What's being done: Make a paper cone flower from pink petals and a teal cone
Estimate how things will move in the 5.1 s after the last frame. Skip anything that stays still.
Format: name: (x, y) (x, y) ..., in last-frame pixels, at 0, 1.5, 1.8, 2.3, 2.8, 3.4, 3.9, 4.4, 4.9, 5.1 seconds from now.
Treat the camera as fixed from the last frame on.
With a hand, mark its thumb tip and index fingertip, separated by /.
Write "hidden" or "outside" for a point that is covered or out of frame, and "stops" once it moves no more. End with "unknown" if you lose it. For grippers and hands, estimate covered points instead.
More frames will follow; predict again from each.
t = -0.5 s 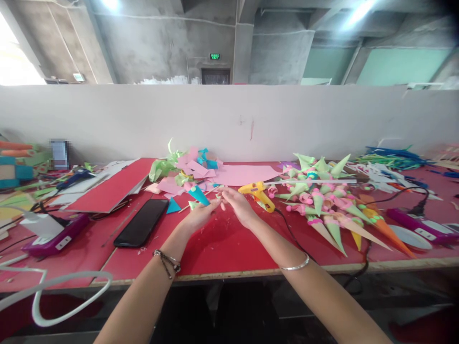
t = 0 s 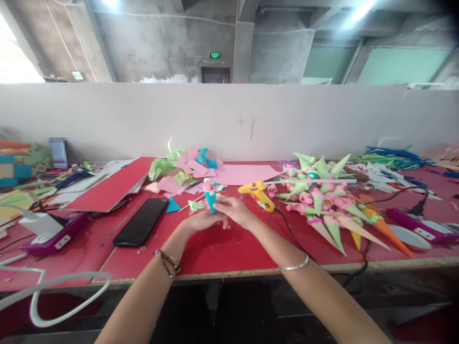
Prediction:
teal paper cone flower with pink petals: (210, 196) (213, 187) (209, 183) (204, 182) (214, 187) (214, 186) (200, 181) (207, 182) (211, 184) (216, 187)
left hand: (230, 215)/(226, 228) (216, 191)/(210, 205) (211, 188)/(207, 203) (214, 190)/(215, 197) (220, 194)/(216, 202) (219, 195)/(218, 199) (209, 185)/(208, 195) (213, 189)/(214, 195) (215, 191)/(211, 201) (217, 192)/(213, 204)
right hand: (213, 206)/(210, 208) (219, 197)/(218, 194) (215, 203)/(213, 198) (221, 198)/(221, 198) (221, 200)/(220, 198) (220, 199)/(219, 199) (219, 199)/(215, 199) (217, 200)/(219, 201) (225, 193)/(221, 190) (226, 190)/(226, 189)

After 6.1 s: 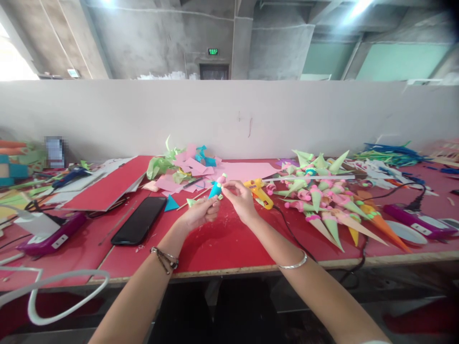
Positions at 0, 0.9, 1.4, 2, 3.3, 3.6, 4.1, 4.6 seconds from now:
teal paper cone flower with pink petals: (217, 187) (216, 189) (201, 186) (203, 186) (207, 185) (209, 186) (214, 188) (217, 189)
left hand: (219, 195)/(212, 207) (223, 200)/(219, 209) (216, 189)/(216, 199) (218, 192)/(214, 198) (202, 181)/(208, 202) (205, 182)/(208, 203) (209, 185)/(214, 200) (214, 187)/(214, 203)
right hand: (223, 188)/(224, 187) (219, 190)/(218, 185) (215, 197)/(212, 192) (219, 195)/(218, 194) (224, 188)/(220, 185) (222, 190)/(222, 190) (222, 189)/(222, 186) (220, 191)/(226, 189)

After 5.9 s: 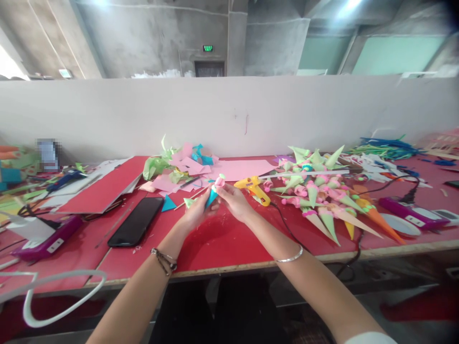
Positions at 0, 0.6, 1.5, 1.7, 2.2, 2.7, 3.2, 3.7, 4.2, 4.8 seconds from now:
teal paper cone flower with pink petals: (214, 191) (204, 184) (208, 184) (209, 184) (206, 183) (185, 180) (184, 183) (188, 185) (186, 183) (187, 181)
small clear bag with green and pink pieces: (189, 203) (189, 203) (189, 203) (189, 203) (189, 203) (189, 203) (189, 203) (203, 200) (202, 192) (206, 193)
left hand: (213, 186)/(218, 198) (208, 185)/(210, 190) (214, 193)/(214, 186) (213, 194)/(213, 190) (213, 194)/(210, 192) (197, 183)/(197, 193) (193, 187)/(194, 192) (199, 189)/(199, 195) (195, 189)/(195, 193) (196, 188)/(195, 188)
right hand: (217, 189)/(214, 190) (224, 183)/(220, 186) (218, 193)/(216, 190) (220, 195)/(217, 190) (219, 193)/(218, 192) (217, 194)/(217, 196) (213, 208)/(206, 203) (209, 204)/(204, 204) (206, 198)/(201, 195) (211, 196)/(203, 199)

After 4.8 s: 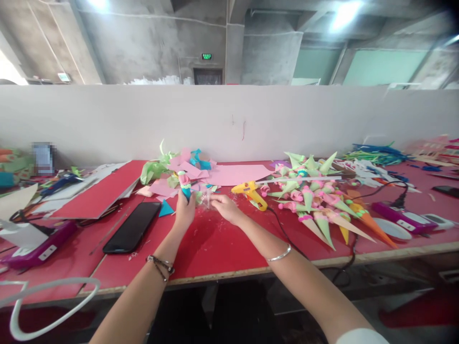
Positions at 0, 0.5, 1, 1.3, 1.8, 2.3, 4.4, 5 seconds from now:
teal paper cone flower with pink petals: (185, 186) (188, 185) (191, 185) (191, 186) (194, 186) (192, 185) (192, 187) (196, 188)
small clear bag with green and pink pieces: (204, 198) (204, 197) (204, 197) (204, 199) (205, 204) (203, 205) (193, 206) (193, 206)
left hand: (194, 193)/(192, 193) (196, 192)/(194, 195) (199, 193)/(196, 196) (199, 194)/(195, 198) (200, 195)/(197, 198) (198, 193)/(195, 197) (197, 193)/(195, 199) (205, 191)/(203, 203)
right hand: (208, 200)/(201, 203) (206, 202)/(203, 201) (205, 205)/(204, 206) (205, 207)/(202, 206) (204, 210)/(199, 209) (204, 211)/(199, 212) (207, 200)/(212, 198) (207, 199)/(206, 198)

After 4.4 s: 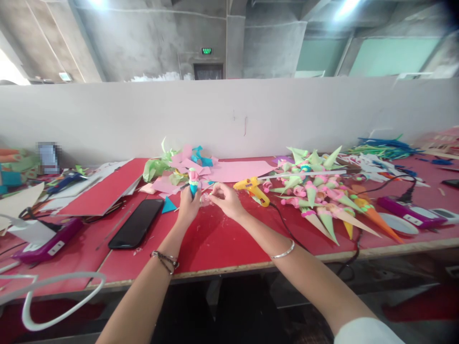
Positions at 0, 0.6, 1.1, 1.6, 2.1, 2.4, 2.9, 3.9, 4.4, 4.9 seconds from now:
teal paper cone flower with pink petals: (194, 183) (198, 185) (208, 185) (208, 184) (210, 184) (208, 185) (207, 185) (209, 188) stops
left hand: (199, 190)/(197, 196) (206, 188)/(205, 199) (208, 188)/(210, 200) (205, 187)/(209, 200) (211, 192)/(210, 202) (216, 197)/(214, 203) (215, 196)/(214, 202) (219, 199)/(217, 206) stops
right hand: (209, 196)/(214, 194) (209, 195)/(208, 195) (214, 189)/(210, 189) (216, 187)/(215, 189) (217, 187)/(217, 189) (214, 189)/(213, 188) (215, 188)/(213, 187) (212, 190)/(208, 184) stops

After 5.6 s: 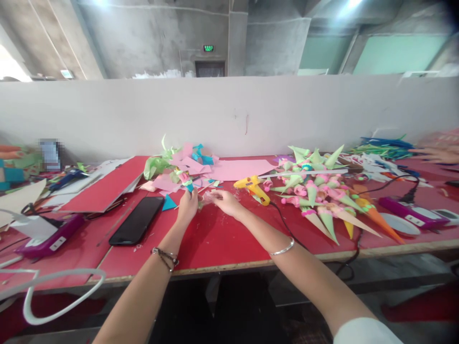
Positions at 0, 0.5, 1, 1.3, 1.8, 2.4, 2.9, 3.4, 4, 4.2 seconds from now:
teal paper cone flower with pink petals: (187, 183) (192, 183) (187, 183) (187, 183) (189, 184) (192, 184) (197, 186) (190, 183) stops
small clear bag with green and pink pieces: (204, 199) (205, 202) (205, 188) stops
right hand: (208, 199)/(206, 197) (207, 205)/(205, 204) (212, 191)/(207, 187) (209, 194)/(203, 188) (209, 193)/(203, 186) (205, 200)/(208, 205) (204, 200)/(212, 206) (212, 191)/(214, 198) (220, 182)/(222, 184) (222, 180)/(221, 177)

